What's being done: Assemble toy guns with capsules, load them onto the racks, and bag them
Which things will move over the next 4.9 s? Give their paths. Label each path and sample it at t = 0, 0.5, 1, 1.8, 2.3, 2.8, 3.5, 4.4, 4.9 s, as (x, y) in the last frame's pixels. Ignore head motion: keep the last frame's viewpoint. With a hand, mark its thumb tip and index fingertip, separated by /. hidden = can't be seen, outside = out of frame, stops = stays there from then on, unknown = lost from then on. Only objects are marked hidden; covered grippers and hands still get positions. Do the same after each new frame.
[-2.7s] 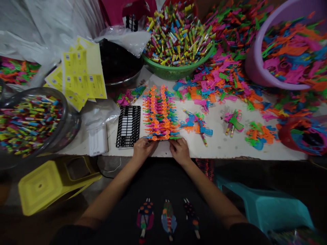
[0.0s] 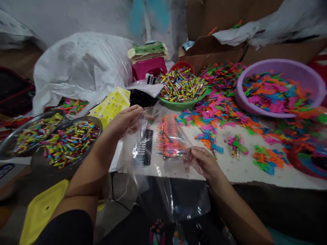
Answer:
rack loaded with colorful toy guns: (170, 137) (170, 137) (170, 137) (170, 137) (173, 149) (173, 167) (172, 159) (172, 150) (167, 128)
clear plastic bag: (163, 167) (165, 158) (146, 129) (165, 112) (160, 117) (167, 137) (171, 146) (174, 149) (184, 111)
left hand: (144, 110)/(144, 117) (182, 167)/(176, 168) (151, 142)/(149, 140) (159, 119)/(159, 121) (165, 128)/(165, 128) (165, 149)/(166, 150) (155, 154)/(154, 158) (155, 162)/(152, 170) (148, 65)/(147, 90)
right hand: (191, 153)/(185, 156) (176, 155)/(182, 164) (184, 133)/(187, 136) (181, 118)/(184, 119) (184, 125)/(182, 127) (183, 151)/(183, 152) (192, 157)/(192, 160) (201, 169)/(208, 181) (237, 76)/(246, 98)

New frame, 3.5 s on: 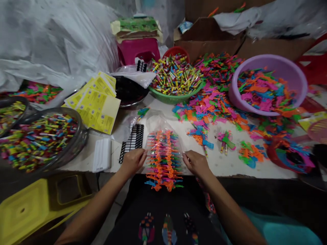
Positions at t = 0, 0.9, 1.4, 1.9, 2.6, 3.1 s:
rack loaded with colorful toy guns: (164, 160) (166, 153) hidden (197, 170) (184, 169) (184, 175)
clear plastic bag: (163, 144) (167, 149) (185, 111) (191, 161) (185, 175) (185, 177)
left hand: (146, 153)/(144, 157) (145, 164)/(142, 172) (134, 40)/(135, 80) (195, 201)/(182, 204) outside/(191, 234) (173, 137)/(173, 138)
right hand: (184, 155)/(184, 158) (194, 171)/(201, 182) (259, 70)/(263, 101) (211, 130)/(223, 144) (197, 188)/(213, 200) (209, 184)/(215, 191)

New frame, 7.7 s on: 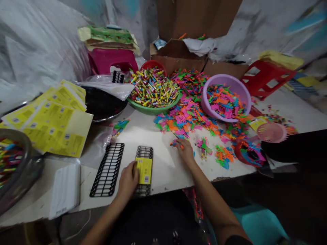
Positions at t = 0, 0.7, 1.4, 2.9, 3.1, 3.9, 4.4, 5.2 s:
black rack with yellow label: (143, 171) (150, 168) (146, 164) (146, 164) (146, 164) (146, 164) (146, 164) (137, 166)
handful of colorful capsules: hidden (157, 92) (162, 99) (133, 146) (133, 147) (134, 151) (135, 159) (124, 161)
yellow-green capsule: hidden hidden hidden (138, 125) (140, 126) (142, 146) (142, 153) (131, 153)
left hand: (135, 167)/(135, 162) (141, 161)/(142, 153) (140, 153)/(139, 144) (138, 145)/(139, 142) (137, 145)/(137, 142) (143, 148)/(142, 149) (142, 156)/(141, 155) (130, 155)/(130, 156)
right hand: (177, 143)/(175, 141) (155, 95)/(157, 84) (162, 101)/(160, 98) (139, 145)/(135, 140) (142, 130)/(141, 127) (159, 134)/(157, 130) (162, 142)/(162, 141) (160, 145)/(160, 141)

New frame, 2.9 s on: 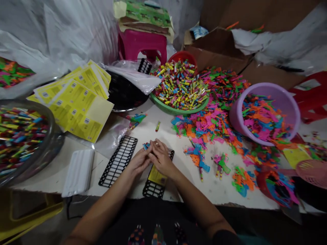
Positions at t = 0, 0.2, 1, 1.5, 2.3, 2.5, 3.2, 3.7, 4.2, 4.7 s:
black rack with yellow label: (157, 176) (157, 176) (157, 176) (157, 176) (149, 170) (156, 171) stops
handful of colorful capsules: (148, 147) (147, 147) (148, 152) (148, 161) (137, 161) (145, 165) (147, 164) (155, 169) (157, 168) (161, 175)
yellow-green capsule: (158, 126) (159, 126) (158, 150) (157, 159) (147, 156) (156, 161) hidden hidden hidden hidden
pink and green toy gun pair: hidden hidden hidden (175, 145) (173, 146) (171, 153) (171, 174) (192, 194) (173, 165) (173, 166)
left hand: (153, 147)/(154, 144) (152, 146)/(152, 143) (158, 152)/(156, 151) (156, 160)/(154, 158) (144, 157)/(143, 156) (151, 163)/(150, 161) (156, 165)/(155, 165) (165, 171)/(162, 168) (167, 171)/(165, 166) (169, 177)/(168, 172)
right hand: (155, 149)/(151, 141) (160, 131)/(159, 127) (175, 137)/(173, 132) (177, 148)/(177, 146) (174, 151)/(175, 146) (174, 156)/(173, 149) (178, 194)/(169, 174) (191, 195)/(185, 188) (175, 164)/(173, 167) (175, 164)/(174, 169)

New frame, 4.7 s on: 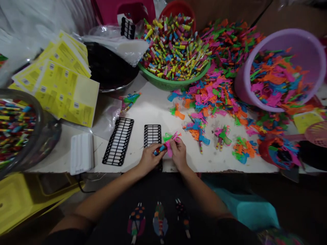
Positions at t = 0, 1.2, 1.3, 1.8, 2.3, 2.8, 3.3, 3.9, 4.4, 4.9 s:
handful of colorful capsules: (159, 150) (159, 144) (160, 144) (156, 142) (160, 150) (153, 139) (156, 139) (156, 139) (159, 144) hidden
blue and orange toy gun pair: hidden (182, 132) (177, 134) (176, 137) (173, 138) (177, 139) stops
orange and green toy gun pair: (177, 112) (177, 112) (177, 112) (177, 112) (177, 112) (177, 112) (176, 113) (172, 127) (174, 131) (199, 136)
left hand: (167, 151)/(167, 148) (166, 144)/(165, 138) (168, 144)/(167, 137) (165, 143)/(165, 137) (168, 149)/(169, 142) (162, 141)/(159, 134) (163, 139)/(162, 134) (165, 138)/(164, 132) (169, 144)/(168, 138) (166, 138)/(164, 134)
right hand: (172, 140)/(172, 144) (180, 131)/(182, 135) (177, 132)/(179, 135) (174, 135)/(173, 137) (172, 138)/(171, 139) (192, 128)/(193, 126) (175, 117)/(178, 115) (171, 133)/(169, 138) (172, 136)/(170, 142) (204, 113)/(210, 114)

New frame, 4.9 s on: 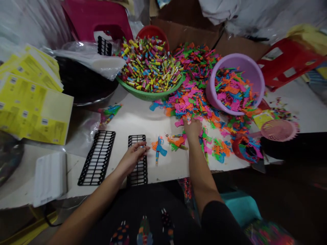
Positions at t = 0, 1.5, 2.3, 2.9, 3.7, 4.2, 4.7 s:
left hand: (148, 148)/(146, 144) (153, 153)/(154, 151) (151, 150)/(150, 147) (149, 148)/(149, 149) (150, 148)/(149, 149) (152, 150)/(152, 153) (149, 148)/(148, 151)
right hand: (184, 120)/(189, 120) (155, 139)/(156, 140) (153, 141)/(156, 145) (150, 141)/(154, 145) (150, 141)/(154, 146) (149, 143)/(154, 148) (154, 145)/(148, 151)

